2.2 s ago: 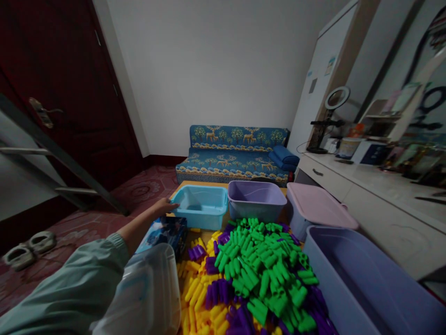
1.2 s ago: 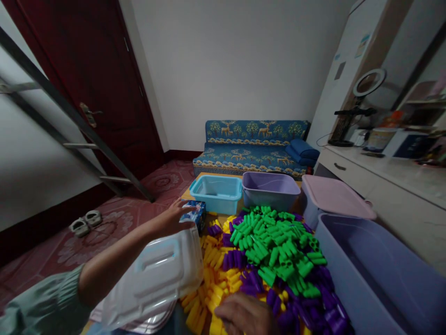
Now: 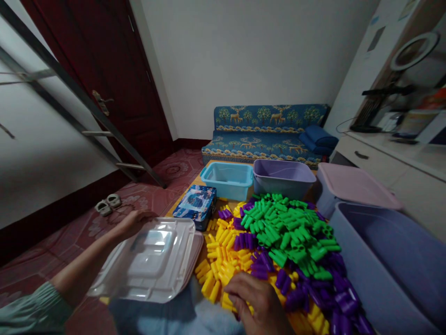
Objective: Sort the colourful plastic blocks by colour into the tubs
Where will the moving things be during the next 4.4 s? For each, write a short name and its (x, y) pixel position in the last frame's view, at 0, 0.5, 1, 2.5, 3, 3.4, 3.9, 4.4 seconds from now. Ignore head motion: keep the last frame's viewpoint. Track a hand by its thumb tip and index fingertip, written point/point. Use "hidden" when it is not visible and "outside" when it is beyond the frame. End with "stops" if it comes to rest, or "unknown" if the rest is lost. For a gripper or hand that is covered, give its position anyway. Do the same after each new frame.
clear plastic lid with handle: (148, 258) (166, 245) stops
pink tub lid: (357, 187) (357, 187) (357, 187) hidden (356, 182) (358, 175) (335, 154) (218, 184)
left hand: (154, 218)/(157, 220) (166, 220)/(167, 222) (270, 239)/(277, 226) (297, 219)/(296, 216) (341, 182)/(335, 174) (331, 179)/(331, 178) (299, 167)/(303, 163) (184, 139)/(189, 140)
right hand: (235, 296)/(224, 299) (238, 296)/(225, 298) (281, 292)/(267, 289) unknown

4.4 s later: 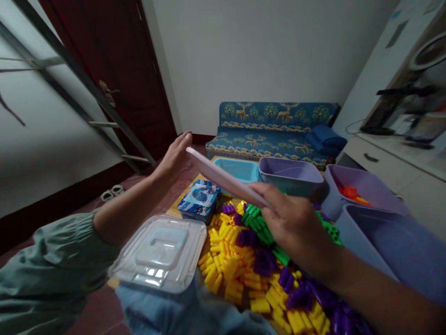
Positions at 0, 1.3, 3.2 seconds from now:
pink tub lid: (226, 179) (166, 242) hidden
left hand: (194, 132)/(197, 133) (171, 246)/(189, 227) (355, 181)/(357, 176)
right hand: (266, 204)/(247, 184) (144, 296)/(147, 278) (387, 196)/(387, 199)

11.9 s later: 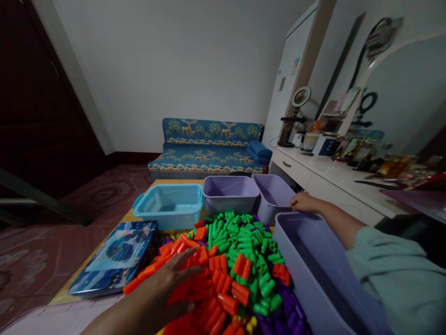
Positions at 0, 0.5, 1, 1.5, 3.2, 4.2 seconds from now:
left hand: (185, 305)/(204, 271) (184, 306)/(203, 270) (182, 307)/(201, 273) (179, 320)/(199, 280) (106, 259)/(107, 259) (111, 246)/(121, 244)

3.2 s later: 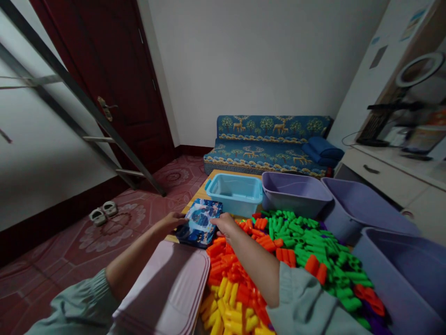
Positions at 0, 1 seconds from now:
left hand: (194, 220)/(191, 221) (198, 212)/(200, 213)

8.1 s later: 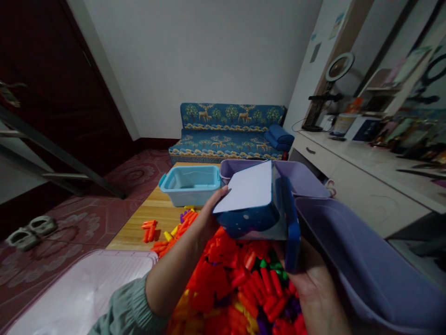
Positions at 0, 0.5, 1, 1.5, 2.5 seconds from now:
blue patterned tin box: (254, 205) (241, 204) (238, 203) (253, 199) (140, 176)
left hand: (228, 188)/(236, 192) (210, 186)/(215, 189) unknown
right hand: (289, 226)/(287, 221) (298, 228)/(295, 218) (298, 216)/(292, 207) (296, 197)/(285, 187) (93, 192)/(131, 163)

